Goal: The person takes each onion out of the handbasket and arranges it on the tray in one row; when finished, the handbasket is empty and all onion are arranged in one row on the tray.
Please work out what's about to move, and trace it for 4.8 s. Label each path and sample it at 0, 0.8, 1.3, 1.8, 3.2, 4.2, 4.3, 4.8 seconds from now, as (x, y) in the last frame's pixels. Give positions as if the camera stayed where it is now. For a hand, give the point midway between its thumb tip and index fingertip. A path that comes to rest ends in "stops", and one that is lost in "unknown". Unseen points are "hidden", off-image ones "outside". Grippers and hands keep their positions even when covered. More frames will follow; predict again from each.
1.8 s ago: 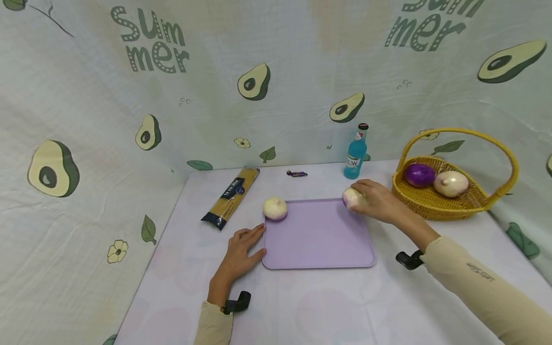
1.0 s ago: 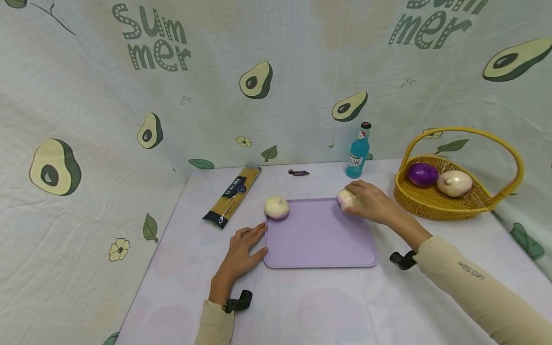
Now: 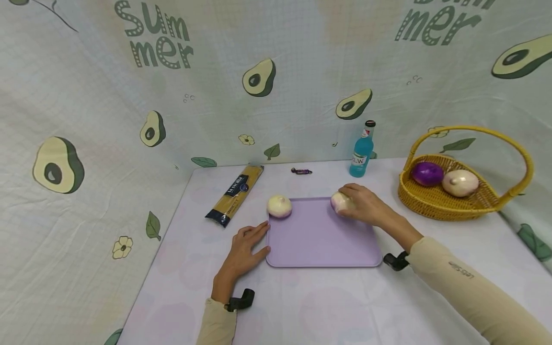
white onion with purple base: (341, 202) (329, 204) (326, 204) (318, 203) (302, 204) stops
right hand: (343, 203) (331, 204) (328, 204) (319, 204) (302, 203) (320, 201) (326, 202) (358, 195)

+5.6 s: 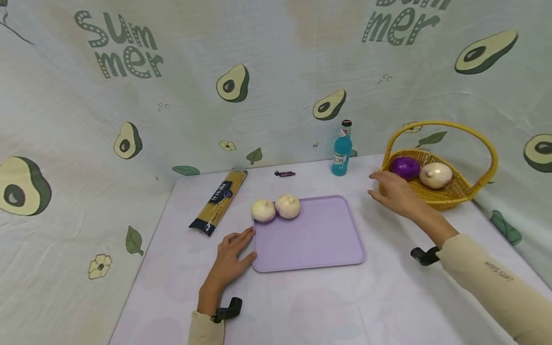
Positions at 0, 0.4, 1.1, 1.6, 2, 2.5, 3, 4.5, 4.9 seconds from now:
pinkish white onion: (436, 175) (436, 175) (433, 172) (432, 170) (432, 171) (430, 174) (430, 176) (420, 178) (415, 179)
right hand: (374, 186) (394, 178) (418, 172) (431, 170) (437, 168) (438, 171) (438, 173) (429, 177) (423, 177)

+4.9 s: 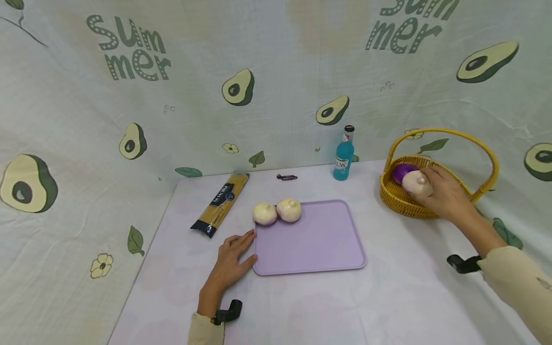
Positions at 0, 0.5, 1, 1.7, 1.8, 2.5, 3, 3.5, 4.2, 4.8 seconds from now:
pinkish white onion: (417, 184) (405, 187) (389, 191) (367, 197) (363, 198) (345, 200) (338, 204) (330, 207) (321, 208) (313, 209)
right hand: (424, 183) (411, 187) (393, 192) (370, 197) (367, 198) (349, 202) (340, 204) (333, 207) unknown

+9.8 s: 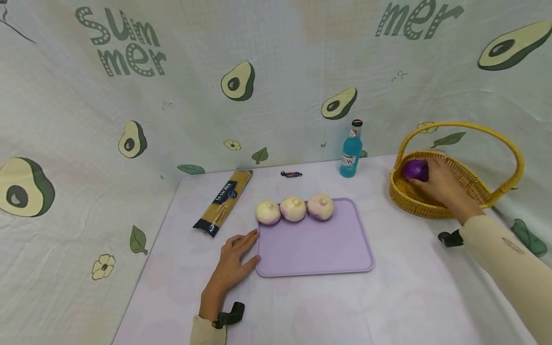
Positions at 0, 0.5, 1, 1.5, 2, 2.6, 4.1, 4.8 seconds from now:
purple onion: (418, 171) (418, 171) (419, 173) (419, 175) (421, 176) (420, 181) (406, 187) (395, 190)
right hand: (426, 168) (428, 169) (429, 173) (428, 175) (430, 177) (428, 182) (414, 189) (403, 193)

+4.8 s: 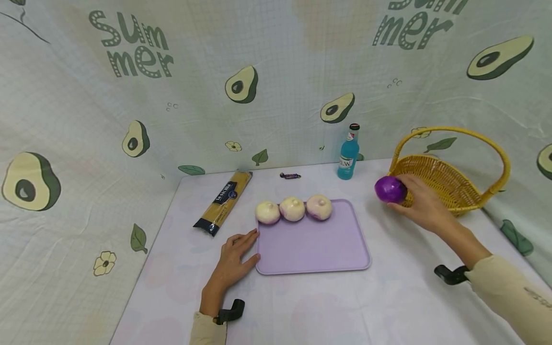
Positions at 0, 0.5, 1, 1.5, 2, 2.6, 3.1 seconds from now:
purple onion: (391, 190) (382, 193) (378, 194) (369, 196) (363, 198) (356, 201) (350, 203)
right hand: (398, 193) (390, 196) (385, 197) (375, 199) (370, 201) (361, 204) (356, 205)

